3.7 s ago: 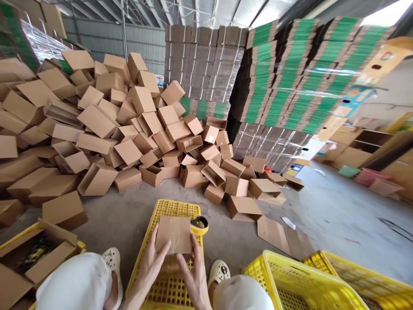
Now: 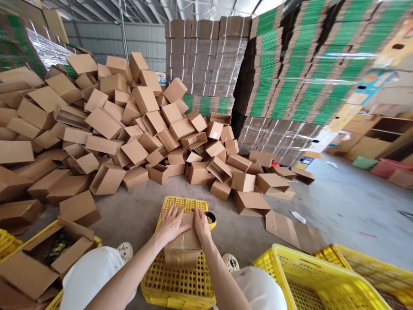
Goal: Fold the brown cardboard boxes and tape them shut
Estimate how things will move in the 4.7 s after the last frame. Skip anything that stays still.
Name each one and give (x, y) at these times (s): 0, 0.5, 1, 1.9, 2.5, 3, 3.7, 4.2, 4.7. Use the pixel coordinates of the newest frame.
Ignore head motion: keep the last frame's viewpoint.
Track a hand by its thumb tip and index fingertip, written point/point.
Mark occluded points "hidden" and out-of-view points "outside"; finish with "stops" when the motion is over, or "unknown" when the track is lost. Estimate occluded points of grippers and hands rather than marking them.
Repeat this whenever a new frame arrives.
left hand: (189, 225)/(184, 208) (190, 218)/(184, 213) (190, 230)/(185, 211) (192, 270)/(193, 240) (190, 217)/(192, 212) (188, 210)/(183, 218) (186, 214)/(185, 217) (187, 214)/(183, 220) (187, 216)/(185, 216)

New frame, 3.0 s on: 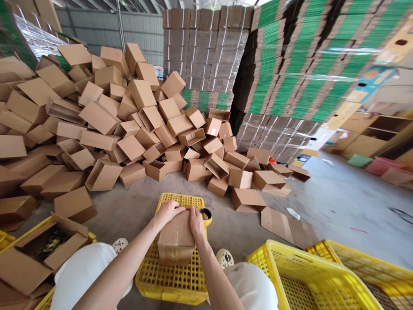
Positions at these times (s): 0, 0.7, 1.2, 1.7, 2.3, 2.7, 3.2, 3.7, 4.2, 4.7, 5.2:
left hand: (183, 207)/(178, 214) (181, 211)/(180, 214) (182, 211)/(178, 216) (183, 212)/(181, 213) (184, 256)/(180, 227) (176, 240)/(179, 222) (172, 207)/(171, 214) (168, 230)/(171, 212) (168, 217)/(169, 220) stops

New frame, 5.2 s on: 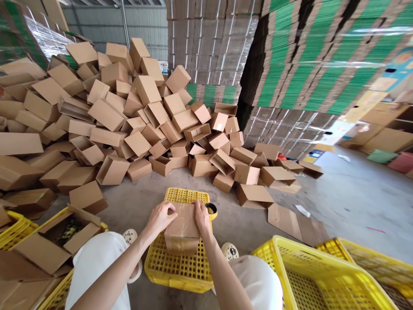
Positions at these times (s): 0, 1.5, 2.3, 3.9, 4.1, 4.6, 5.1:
left hand: (172, 213)/(174, 211) (178, 204)/(177, 205) (179, 204)/(177, 205) (177, 209)/(180, 201) (177, 210)/(179, 201) (177, 210)/(180, 201) (176, 204)/(179, 205)
right hand: (198, 200)/(191, 205) (198, 200)/(191, 205) (198, 200)/(191, 205) (187, 222)/(197, 208) (190, 231)/(198, 218) (192, 230)/(200, 216) (196, 204)/(193, 206)

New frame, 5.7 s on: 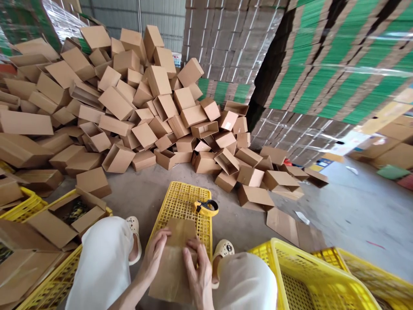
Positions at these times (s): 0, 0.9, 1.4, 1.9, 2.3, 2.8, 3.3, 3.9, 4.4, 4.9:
small taped brown cardboard box: (174, 261) (160, 258) (173, 247) (170, 245) (179, 249) stops
right hand: (186, 249)/(186, 243) (179, 233)/(186, 225) (201, 243)/(200, 241) (198, 240)/(200, 234) (194, 247)/(202, 235) (198, 245)/(204, 233) (183, 255)/(179, 240) (182, 254)/(180, 241) (187, 247)/(194, 233) (198, 255)/(209, 242)

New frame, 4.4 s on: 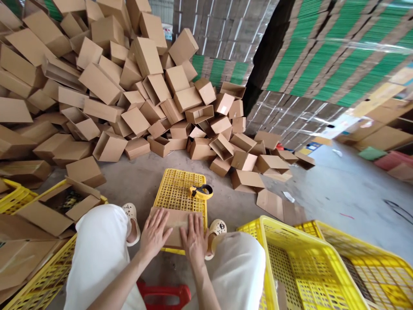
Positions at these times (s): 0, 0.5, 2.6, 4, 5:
small taped brown cardboard box: (176, 228) (175, 230) (179, 226) (178, 220) (178, 219)
left hand: (169, 227)/(168, 212) (154, 223)/(151, 217) (154, 214)/(156, 204) (176, 193)/(179, 195) (170, 189)/(177, 192)
right hand: (184, 228)/(190, 215) (194, 233)/(204, 222) (206, 236)/(200, 233) (182, 213)/(188, 197) (174, 201)/(180, 197)

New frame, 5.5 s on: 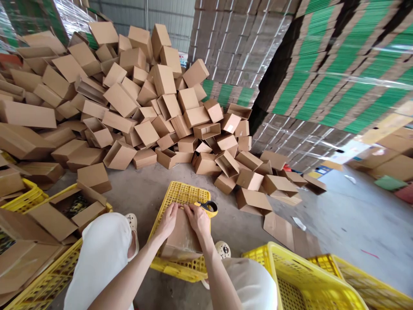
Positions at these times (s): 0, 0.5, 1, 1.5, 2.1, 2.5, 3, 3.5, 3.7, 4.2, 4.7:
small taped brown cardboard box: (182, 235) (177, 235) (180, 236) (176, 238) (184, 237) (182, 238) (183, 239) (183, 238) (183, 238) (182, 238) (181, 268)
left hand: (176, 204)/(182, 207) (175, 205)/(181, 207) (177, 205)/(181, 210) (177, 204)/(181, 209) (181, 207)/(181, 212) (184, 212)/(181, 213) (181, 209)/(180, 214) (182, 209)/(180, 214) (182, 208)/(180, 214) (181, 207)/(180, 213) (168, 233)/(171, 227)
right hand: (185, 206)/(185, 214) (178, 238)/(181, 218) (176, 236)/(182, 219) (180, 231)/(181, 214) (178, 275)/(181, 249) (193, 232)/(206, 214) (196, 223)/(199, 215) (198, 249)/(202, 225) (199, 232)/(204, 218) (191, 224)/(200, 211) (202, 250)/(204, 239)

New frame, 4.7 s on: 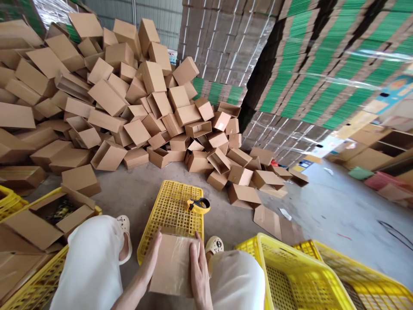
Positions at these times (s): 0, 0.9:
small taped brown cardboard box: (174, 263) (171, 240)
left hand: (160, 231)/(163, 224) (161, 272)/(162, 249)
right hand: (195, 244)/(196, 234) (173, 274)/(176, 254)

